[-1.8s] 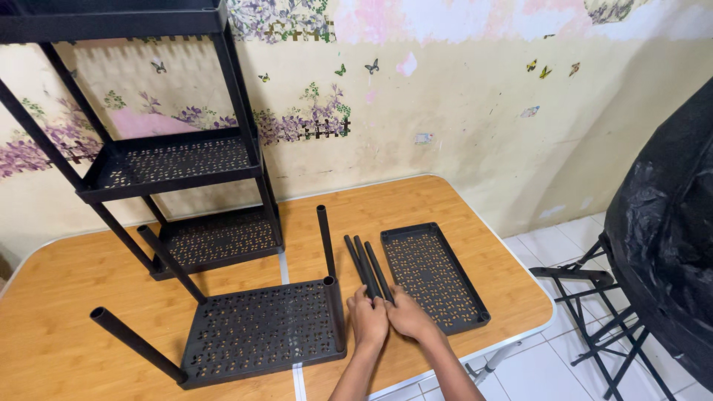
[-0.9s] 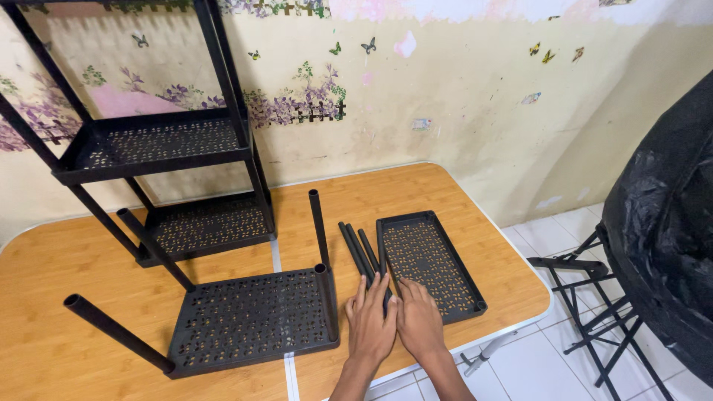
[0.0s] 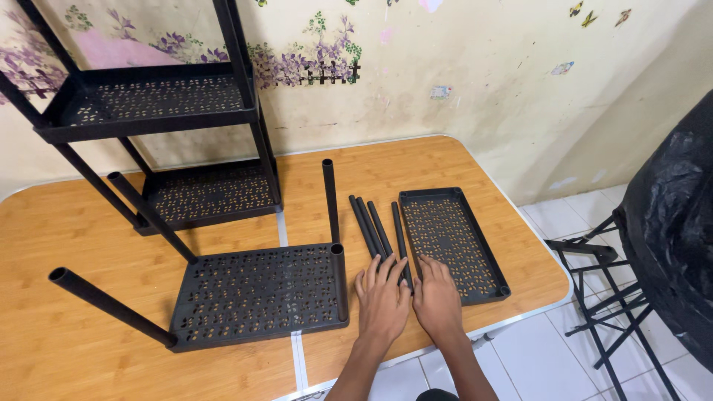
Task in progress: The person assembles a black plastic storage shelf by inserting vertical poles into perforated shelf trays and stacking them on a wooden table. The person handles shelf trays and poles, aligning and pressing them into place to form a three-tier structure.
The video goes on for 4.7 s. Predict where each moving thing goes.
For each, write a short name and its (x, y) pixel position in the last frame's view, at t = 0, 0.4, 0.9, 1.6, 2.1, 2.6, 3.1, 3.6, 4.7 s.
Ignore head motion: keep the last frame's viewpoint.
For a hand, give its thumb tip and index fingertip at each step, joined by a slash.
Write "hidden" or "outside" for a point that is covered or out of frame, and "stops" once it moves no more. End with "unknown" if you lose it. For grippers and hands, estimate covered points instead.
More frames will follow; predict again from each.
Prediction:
bundle of black poles: (380, 238) (377, 236) (375, 233) (374, 219) (356, 257) stops
black perforated shelf tray: (450, 245) (450, 245) (450, 245) (450, 245) (447, 237) (404, 231) (91, 217) (137, 238) (141, 201)
left hand: (405, 283)/(403, 259) (410, 281)/(407, 259) (405, 277)/(403, 255) (409, 257)/(405, 233) (401, 284)/(401, 249) (380, 306)/(392, 248) outside (92, 217)/(102, 195) outside
right hand: (417, 278)/(422, 259) (416, 278)/(420, 258) (417, 278)/(421, 258) (420, 274)/(422, 254) (425, 275)/(427, 253) (398, 276)/(404, 243) (303, 284)/(274, 246) (263, 292)/(243, 263) (403, 149)/(370, 176)

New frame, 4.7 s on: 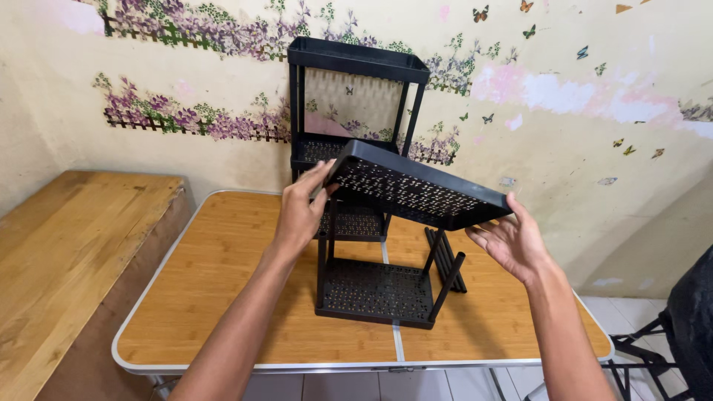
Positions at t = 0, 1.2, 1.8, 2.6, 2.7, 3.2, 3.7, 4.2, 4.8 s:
black perforated shelf tray: (417, 189) (390, 214) (388, 216) (385, 210) (385, 211) (384, 211) (380, 212) (383, 212) (390, 215)
left hand: (326, 186)/(334, 156) (331, 198)/(322, 186) (327, 196)/(322, 190) (324, 199)/(317, 193) (323, 199)/(317, 192) (314, 202)/(315, 195) (317, 216)/(315, 205) (315, 212)/(317, 200) (358, 145)/(349, 137)
right hand: (512, 193)/(479, 210) (453, 219)/(457, 219) (456, 217)/(447, 227) (454, 211)/(445, 219) (454, 210)/(443, 219) (455, 211)/(444, 217) (451, 210)/(439, 217) (452, 214)/(443, 216) (460, 218)/(456, 221)

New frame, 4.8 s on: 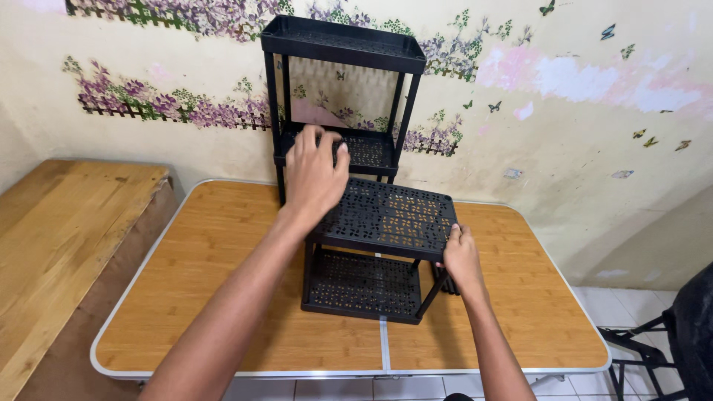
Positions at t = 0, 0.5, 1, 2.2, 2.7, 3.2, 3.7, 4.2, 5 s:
left hand: (342, 150)/(333, 139) (331, 190)/(310, 175) (319, 189)/(314, 175) (345, 179)/(334, 162) (305, 110)/(318, 113) (326, 178)/(315, 178) (319, 189)/(317, 185) (313, 197)/(312, 194) (313, 217)/(309, 197)
right hand: (456, 224)/(453, 225) (447, 220)/(455, 215) (363, 213)/(369, 189) (363, 216)/(370, 191) (361, 214)/(369, 189) (364, 213)/(372, 190) (366, 218)/(373, 194) (364, 232)/(367, 202) (363, 228)/(363, 199)

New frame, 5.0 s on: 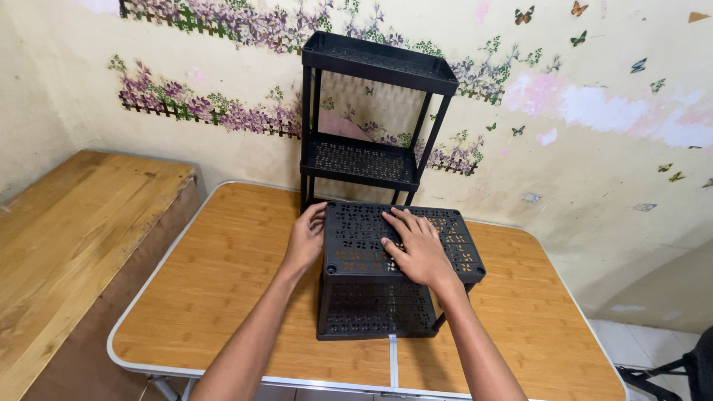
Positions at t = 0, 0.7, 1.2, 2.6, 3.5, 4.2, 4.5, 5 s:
black perforated shelf tray: (399, 242) (397, 242) (397, 240) (395, 241) (392, 238) (385, 242) (386, 244) (380, 248)
left hand: (335, 225)/(332, 205) (326, 229)/(334, 209) (361, 152)/(361, 152) (366, 201)/(347, 193) (371, 210)/(357, 194) (371, 213)/(355, 199) (364, 180)/(353, 182) (346, 193)/(330, 205)
right hand: (385, 241)/(387, 212) (382, 240)/(385, 213) (381, 239)/(383, 212) (377, 235)/(382, 211) (467, 185)/(470, 173) (414, 225)/(431, 210) (409, 226)/(425, 211) (407, 230)/(424, 213)

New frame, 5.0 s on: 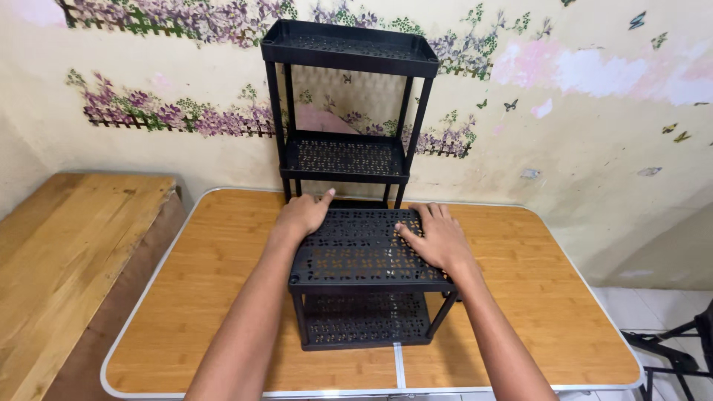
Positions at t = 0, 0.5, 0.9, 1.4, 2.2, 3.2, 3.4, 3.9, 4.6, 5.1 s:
black perforated shelf tray: (373, 248) (383, 250) (377, 246) (371, 238) (373, 241) (372, 241) (372, 241) (372, 244) (366, 259) (380, 274)
black tray with four upright poles: (365, 313) (365, 313) (365, 313) (365, 313) (365, 313) (365, 313) (365, 313) (365, 313) (362, 350) (363, 364)
left hand: (331, 194)/(317, 207) (353, 203)/(351, 196) (401, 225)/(399, 206) (380, 206)/(368, 197) (381, 209)/(369, 200) (378, 210)/(367, 203) (378, 210)/(368, 204) (374, 213)/(365, 205) (366, 245)/(345, 223) (377, 256)/(386, 235)
right hand: (399, 228)/(417, 206) (433, 232)/(420, 218) (473, 229)/(465, 223) (466, 255)/(449, 278) (476, 242)/(453, 243) (438, 210)/(442, 211) (436, 211)/(444, 210) (433, 212)/(438, 215) (433, 234)/(426, 223) (419, 242)/(422, 243)

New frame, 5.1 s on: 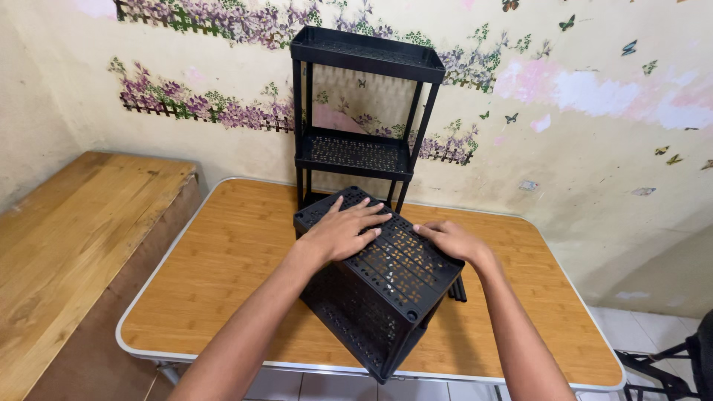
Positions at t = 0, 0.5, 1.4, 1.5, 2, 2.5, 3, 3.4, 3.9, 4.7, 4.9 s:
black perforated shelf tray: (379, 252) (406, 255) (417, 235) (413, 232) (396, 223) (386, 215) (381, 213) stops
black tray with four upright poles: (359, 319) (378, 321) (386, 306) (380, 302) (368, 290) (370, 277) (366, 272) stops
left hand: (377, 232)/(386, 216) (368, 211)/(363, 199) (391, 229)/(392, 210) (386, 225)/(388, 207) (379, 215)/(368, 198) (364, 204)/(361, 188) (351, 172)/(344, 161) (354, 175)/(332, 175) (352, 150)/(336, 151) (361, 148)/(350, 141) (358, 172)/(337, 161)
right hand: (416, 226)/(419, 230) (441, 242)/(427, 252) (447, 244)/(467, 237) (434, 243)/(447, 227) (396, 236)/(395, 221) (397, 205)/(397, 188) (389, 209)/(399, 190) stops

